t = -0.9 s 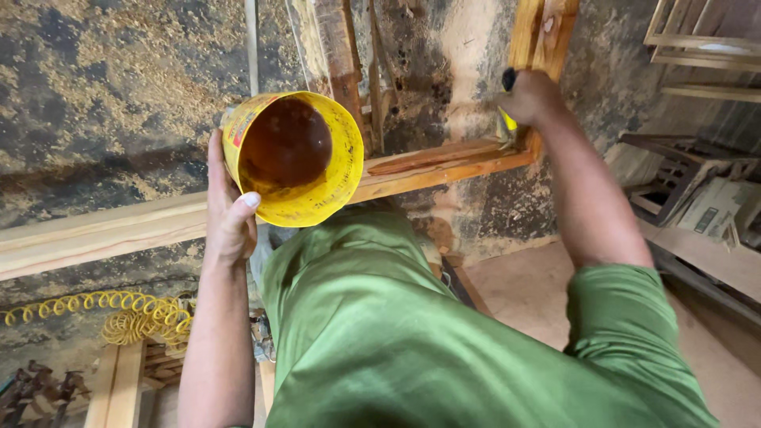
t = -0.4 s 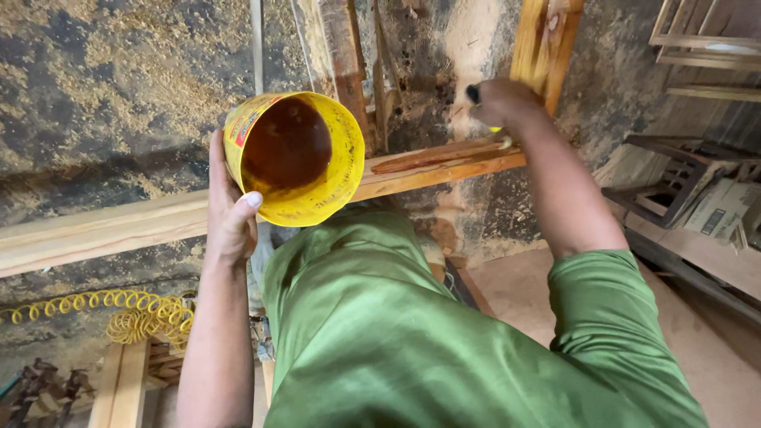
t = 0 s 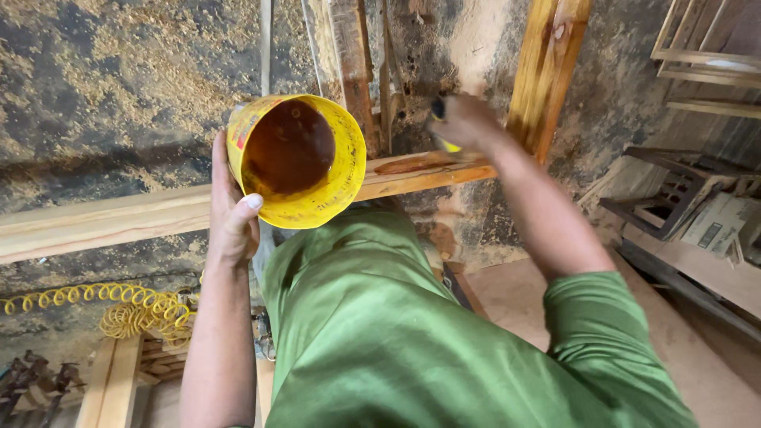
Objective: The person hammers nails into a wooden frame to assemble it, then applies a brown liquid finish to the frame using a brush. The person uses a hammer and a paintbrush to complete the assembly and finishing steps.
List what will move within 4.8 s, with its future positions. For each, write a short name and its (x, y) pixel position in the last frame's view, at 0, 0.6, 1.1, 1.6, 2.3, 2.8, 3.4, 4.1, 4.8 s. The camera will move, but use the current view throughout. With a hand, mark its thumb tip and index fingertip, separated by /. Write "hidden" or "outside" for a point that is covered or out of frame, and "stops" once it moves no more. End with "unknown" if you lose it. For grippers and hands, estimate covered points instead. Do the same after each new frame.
yellow plastic container: (297, 160) (294, 163) (279, 172) (269, 174) (282, 157) (303, 161) (307, 162) (264, 169) (166, 182)
paintbrush with yellow and black handle: (447, 137) (470, 144) (468, 124) (472, 122) (495, 123) (512, 142) (512, 122) (414, 143) (332, 148)
left hand: (261, 200)/(222, 129) (258, 202)/(219, 135) (243, 215)/(206, 145) (231, 220)/(195, 155) (245, 201)/(207, 137) (268, 202)/(229, 136) (276, 202)/(232, 137) (225, 218)/(190, 151) (106, 236)/(90, 162)
right hand: (436, 124)/(447, 125) (464, 130)/(472, 131) (465, 106)/(477, 104) (474, 97)/(477, 103) (485, 115)/(494, 117) (507, 137)/(510, 125) (498, 117)/(507, 113) (404, 131)/(409, 123) (323, 124)/(345, 99)

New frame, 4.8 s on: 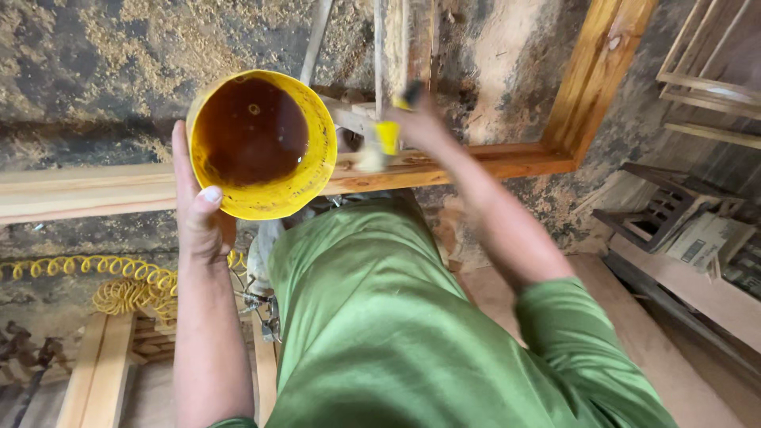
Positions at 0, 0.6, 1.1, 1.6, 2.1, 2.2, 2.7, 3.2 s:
yellow plastic container: (262, 145) (212, 146) (203, 137) (291, 102) (297, 101) (292, 99) (224, 101) (159, 93)
paintbrush with yellow and black handle: (389, 132) (347, 130) (471, 117) (364, 102) (396, 107) (411, 115) (346, 136) (492, 144)
left hand: (220, 190)/(182, 119) (154, 191)/(135, 113) (149, 179)/(128, 97) (270, 138)/(203, 55) (277, 131)/(212, 63) (267, 129)/(210, 62) (174, 132)/(144, 64) (93, 127)/(75, 56)
right hand: (385, 107)/(407, 84) (341, 111)/(353, 106) (479, 101)/(485, 107) (366, 97)/(372, 91) (415, 97)/(417, 99) (437, 103)/(436, 104) (354, 115)/(357, 115) (498, 119)/(511, 122)

